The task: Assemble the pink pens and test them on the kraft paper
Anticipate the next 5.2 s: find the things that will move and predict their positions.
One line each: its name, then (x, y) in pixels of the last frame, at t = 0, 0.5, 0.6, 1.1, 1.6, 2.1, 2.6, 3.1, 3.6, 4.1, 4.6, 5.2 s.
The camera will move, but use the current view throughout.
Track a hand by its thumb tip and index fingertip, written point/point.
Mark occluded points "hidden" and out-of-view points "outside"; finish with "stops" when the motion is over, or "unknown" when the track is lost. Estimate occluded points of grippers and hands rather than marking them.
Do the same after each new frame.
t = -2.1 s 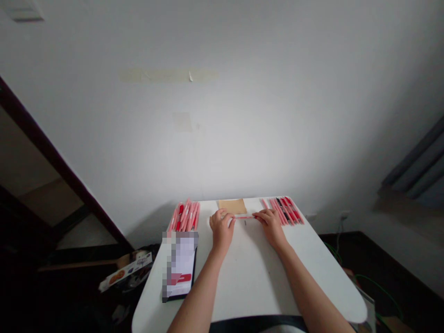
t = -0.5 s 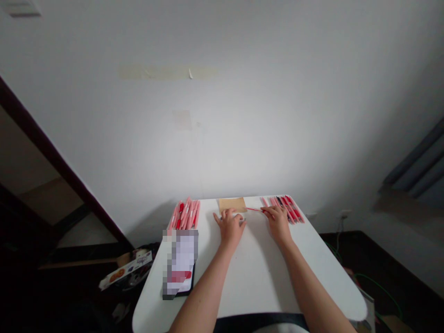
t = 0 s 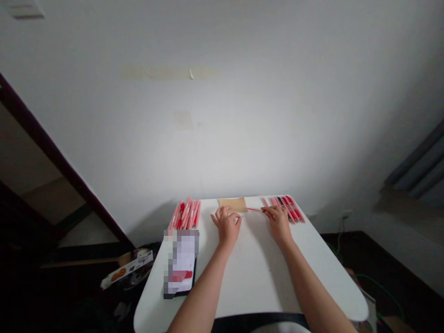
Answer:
left hand: (239, 220)/(240, 219) (233, 216)/(234, 215) (233, 216)/(234, 215) (232, 216)/(234, 214) (233, 216)/(235, 215) (234, 217)/(236, 216) (235, 217)/(236, 216) (234, 217)/(234, 212) (230, 218)/(231, 213) (228, 218)/(226, 216) (229, 218)/(228, 217) (232, 217)/(232, 213)
right hand: (266, 210)/(261, 209) (263, 211)/(258, 211) (263, 211)/(258, 211) (262, 212)/(256, 211) (260, 213)/(255, 212) (258, 213)/(253, 212) (258, 213)/(253, 214) (261, 212)/(256, 212) stops

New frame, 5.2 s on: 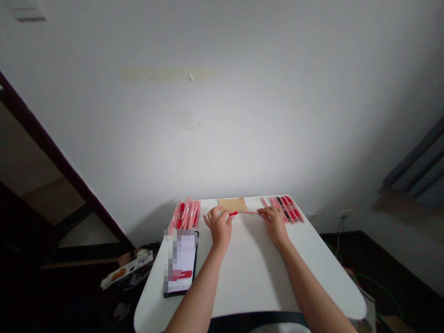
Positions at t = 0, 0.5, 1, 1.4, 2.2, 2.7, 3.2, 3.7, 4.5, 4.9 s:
red and clear click pen: (257, 213) (257, 213) (254, 214) (253, 215) (249, 217) (249, 217) (255, 212) (256, 213) (253, 214) (253, 215)
clear pen barrel with red grip: (232, 214) (234, 214) (235, 215) (237, 216) (240, 217) (240, 217) (245, 212) (246, 212) (244, 214) (243, 216)
left hand: (231, 217)/(232, 213) (232, 217)/(232, 214) (234, 218)/(234, 215) (235, 218)/(235, 215) (238, 217)/(237, 216) (237, 218)/(237, 214) (228, 219)/(227, 213) (222, 219)/(221, 218) (229, 213)/(227, 215) (230, 214)/(229, 217)
right hand: (262, 212)/(257, 211) (261, 211)/(257, 211) (260, 212)/(255, 212) (258, 213)/(254, 213) (253, 216)/(249, 215) (253, 216)/(249, 215) (261, 212)/(256, 211) (260, 212)/(256, 211) (258, 213)/(254, 212) (257, 214)/(253, 213)

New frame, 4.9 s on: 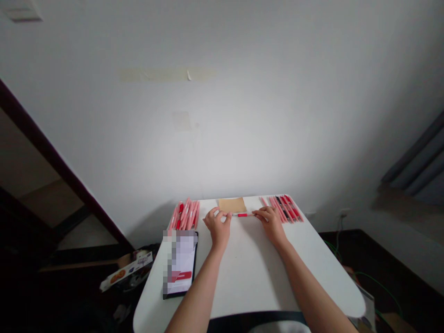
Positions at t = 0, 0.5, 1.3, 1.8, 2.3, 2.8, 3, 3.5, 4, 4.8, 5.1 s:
left hand: (229, 214)/(228, 217) (231, 214)/(230, 218) (233, 216)/(233, 220) (233, 216)/(234, 224) (233, 216)/(233, 217) stops

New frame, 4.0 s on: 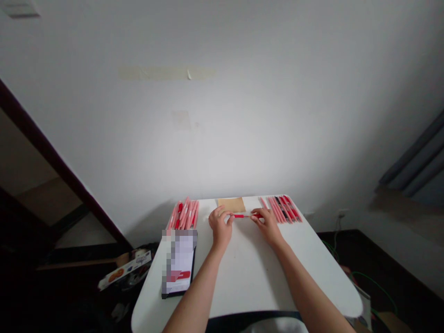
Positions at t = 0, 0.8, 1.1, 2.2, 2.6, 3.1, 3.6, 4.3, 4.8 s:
red and clear click pen: (248, 216) (249, 216) (249, 217) (249, 217) (249, 216) (252, 214) (265, 214) (267, 216) (267, 217)
left hand: (232, 215)/(233, 215) (231, 216)/(232, 216) (232, 216)/(233, 217) (233, 215)/(233, 216) (233, 216)/(233, 215) (235, 217)/(235, 215) (243, 228)/(242, 222) stops
right hand: (252, 216)/(252, 214) (251, 216)/(252, 216) (253, 215)/(252, 218) (254, 214)/(254, 216) (252, 216)/(256, 211) (256, 214)/(258, 211) (281, 203)/(265, 208) (278, 205)/(275, 213) (278, 204)/(275, 212)

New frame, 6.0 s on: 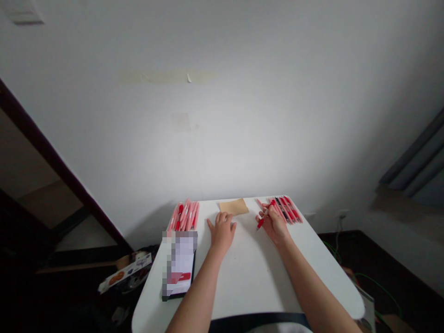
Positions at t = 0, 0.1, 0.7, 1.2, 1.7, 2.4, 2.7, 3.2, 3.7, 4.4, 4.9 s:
red and clear click pen: (266, 215) (266, 214) (266, 211) (261, 216) (256, 222) (252, 220) (252, 220) (253, 219) (255, 218) (258, 216) (269, 208)
kraft paper piece: (233, 207) (236, 209) (243, 214) (247, 221) stops
right hand: (269, 206)/(266, 206) (269, 206)/(265, 205) (265, 208)/(267, 211) (252, 216)/(254, 213) (247, 223)/(246, 220) (245, 224)/(246, 227) (245, 225)/(245, 227) (248, 224)/(247, 226) (249, 224)/(249, 226) (249, 221)/(249, 223) (261, 210)/(256, 212)

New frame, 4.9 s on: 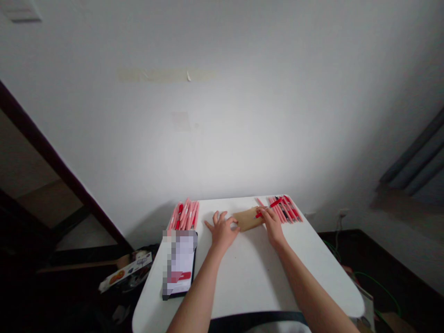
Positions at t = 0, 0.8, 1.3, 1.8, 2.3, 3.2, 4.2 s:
red and clear click pen: (269, 207) (274, 212) (273, 213) (272, 212) (271, 210) (266, 209) (258, 208)
kraft paper piece: (247, 219) (247, 219) (247, 219) (247, 219) (244, 217) (234, 212) (224, 203)
left hand: (238, 230)/(237, 224) (237, 229)/(237, 224) (237, 229)/(237, 224) (240, 230)/(237, 223) (231, 224)/(231, 219) (236, 224)/(235, 219) (229, 218)/(226, 209)
right hand: (261, 209)/(257, 211) (291, 204)/(275, 217) (287, 204)/(277, 216) (285, 203)/(273, 214) (279, 203)/(269, 206) (269, 208)/(266, 204) (258, 212)/(255, 208)

